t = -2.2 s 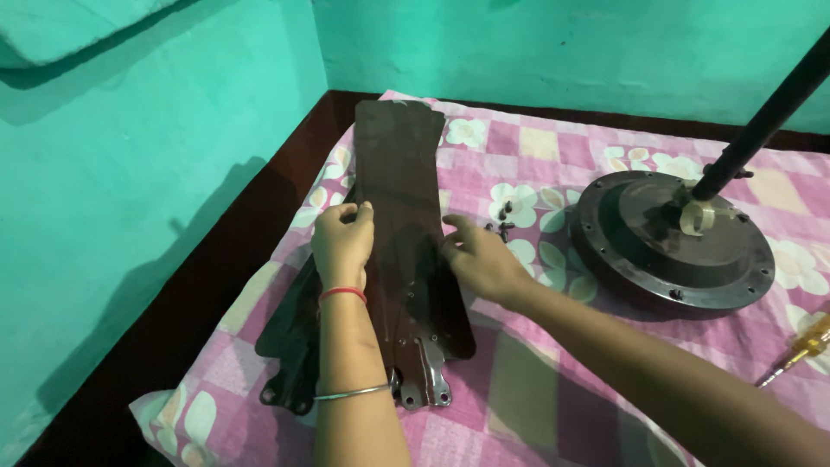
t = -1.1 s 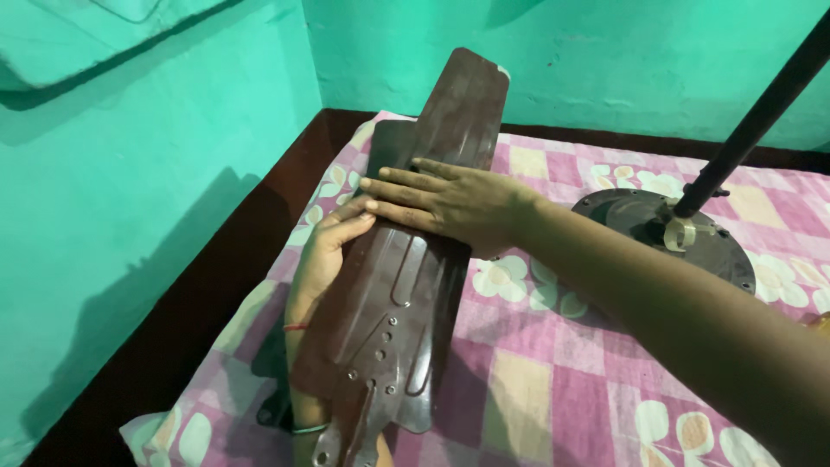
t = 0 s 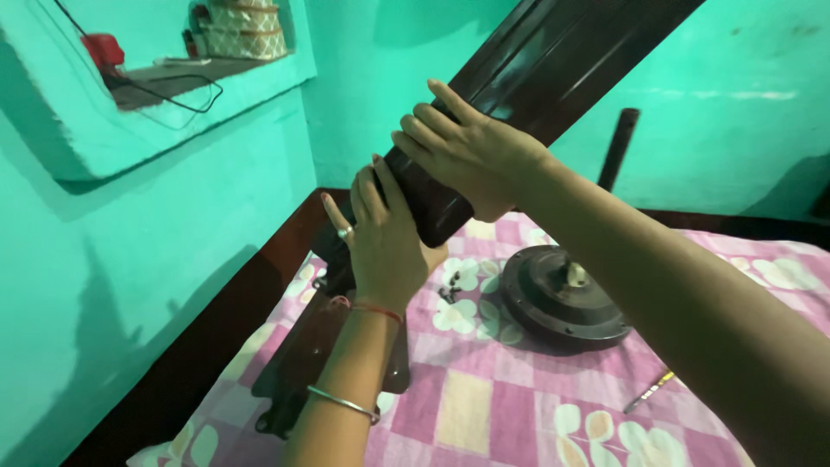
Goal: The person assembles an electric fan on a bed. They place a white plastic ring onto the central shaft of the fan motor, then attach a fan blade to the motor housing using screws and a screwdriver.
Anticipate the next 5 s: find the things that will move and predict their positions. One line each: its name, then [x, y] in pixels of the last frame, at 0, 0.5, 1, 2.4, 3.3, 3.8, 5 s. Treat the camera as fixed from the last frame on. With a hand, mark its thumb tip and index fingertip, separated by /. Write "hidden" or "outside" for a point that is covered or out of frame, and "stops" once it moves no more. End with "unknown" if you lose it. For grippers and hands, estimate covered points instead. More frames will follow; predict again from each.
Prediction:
dark brown fan blade: [512, 97] [741, 66] outside [818, 342] [821, 337] [811, 327] [817, 326]
left hand: [443, 235]/[376, 156] [554, 182]/[558, 68] [719, 223]/[790, 92] [750, 326]/[745, 295] [720, 310]/[731, 295] [631, 304]/[593, 215] [648, 292]/[596, 252]
right hand: [478, 183]/[400, 125] [622, 174]/[637, 32] [824, 216]/outside [813, 357]/[791, 302] [788, 361]/[775, 302] [691, 334]/[680, 274] [702, 327]/[681, 283]

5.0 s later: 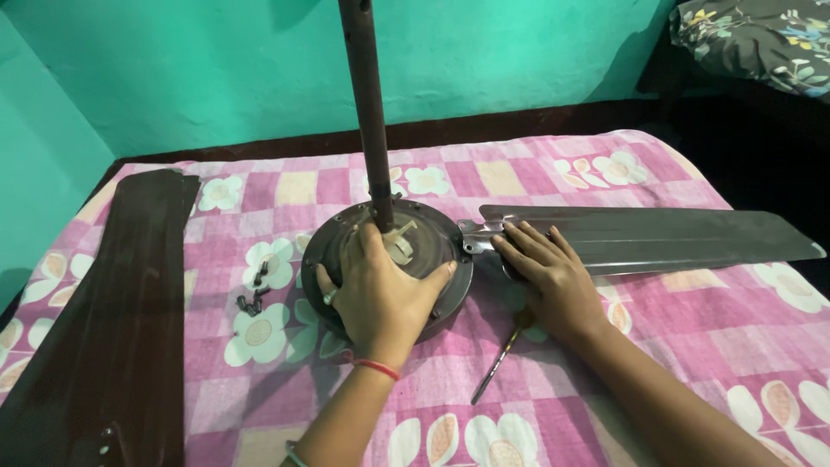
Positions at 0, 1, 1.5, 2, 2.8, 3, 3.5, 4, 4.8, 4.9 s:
dark brown fan blade: [635, 240] [618, 237] [619, 239] [605, 244] [416, 265] stops
bunch of small dark screws: [249, 304] [249, 304] [249, 304] [249, 304] [249, 304] [249, 304] [249, 304] [249, 304] [229, 303] [222, 312]
left hand: [453, 266]/[384, 227] [451, 268]/[377, 225] [450, 267]/[360, 217] [440, 262]/[357, 222] [280, 262]/[250, 202] [207, 272]/[187, 243] [156, 309]/[134, 287] [163, 310]/[145, 288] [202, 329]/[208, 317] [196, 328]/[196, 308]
right hand: [526, 280]/[496, 236] [521, 281]/[491, 245] [530, 307]/[504, 239] [510, 309]/[490, 243] [247, 316]/[248, 232] [205, 306]/[225, 236] [183, 289]/[222, 268] [251, 271]/[226, 271] [242, 280]/[236, 278] [239, 276]/[236, 277]

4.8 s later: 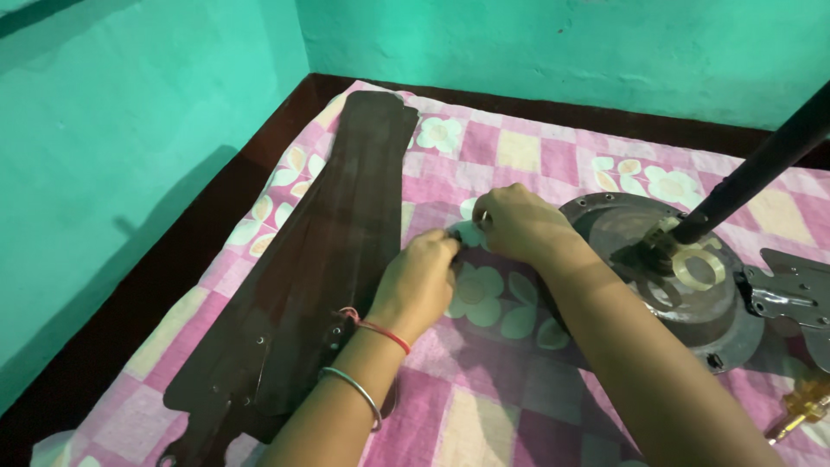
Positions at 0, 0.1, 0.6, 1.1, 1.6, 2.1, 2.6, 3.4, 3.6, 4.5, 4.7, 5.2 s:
yellow-handled screwdriver: [800, 409] [800, 409] [800, 409] [800, 409] [800, 409] [800, 409] [800, 409] [800, 409] [800, 409] [800, 409] outside outside
small dark screw: [481, 218] [483, 215] [476, 234] [479, 234] [467, 241] [467, 237] [473, 227] [624, 331] [803, 341] outside outside outside
bunch of small dark screws: [455, 243] [449, 250] [435, 257] [432, 255] [449, 265] [446, 256] [453, 255] [446, 258] stops
left hand: [450, 264]/[457, 253] [447, 261]/[453, 241] [436, 265]/[440, 248] [436, 261]/[438, 251] [456, 272]/[458, 252] [444, 268]/[456, 241] [453, 268]/[458, 252] [504, 265]/[506, 257] [589, 298]/[606, 283] outside outside outside
right hand: [489, 227]/[477, 221] [489, 221]/[478, 221] [493, 241]/[473, 231] [493, 239]/[480, 230] [491, 262]/[471, 239] [488, 253]/[462, 240] [490, 239]/[474, 223] [646, 349]/[631, 323] [812, 356]/[806, 332] outside outside outside

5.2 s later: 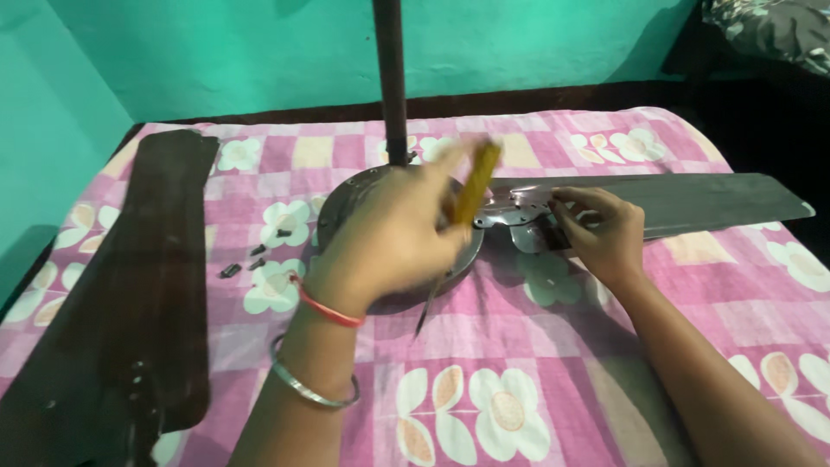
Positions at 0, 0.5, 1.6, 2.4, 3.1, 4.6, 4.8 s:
yellow-handled screwdriver: [464, 214] [404, 105] [387, 118] [407, 120] [447, 84] [459, 91] [461, 82]
small dark screw: [552, 196] [470, 191] [462, 197] stops
left hand: [460, 232]/[478, 138] [422, 119]/[405, 44] [410, 120]/[386, 53] [427, 126]/[405, 46] [461, 85]/outside [474, 85]/outside [479, 75]/outside
right hand: [557, 204]/[555, 188] [476, 193]/[475, 181] [470, 200]/[463, 190] [471, 203]/[468, 191] [466, 203]/[462, 189] [464, 202]/[463, 193] [465, 202]/[465, 196]

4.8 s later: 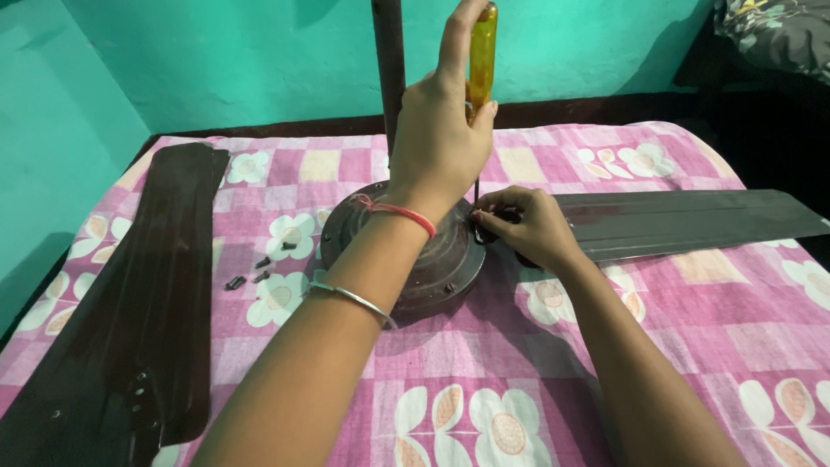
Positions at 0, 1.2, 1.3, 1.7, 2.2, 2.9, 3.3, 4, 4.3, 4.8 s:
yellow-handled screwdriver: [479, 104] [497, 102] [500, 102] [506, 88] [506, 81] [500, 79] stops
left hand: [496, 97]/outside [507, 104]/outside [509, 100]/outside [518, 84]/outside [525, 73]/outside [517, 69]/outside [522, 63]/outside [517, 55]/outside [519, 57]/outside [522, 58]/[509, 0]

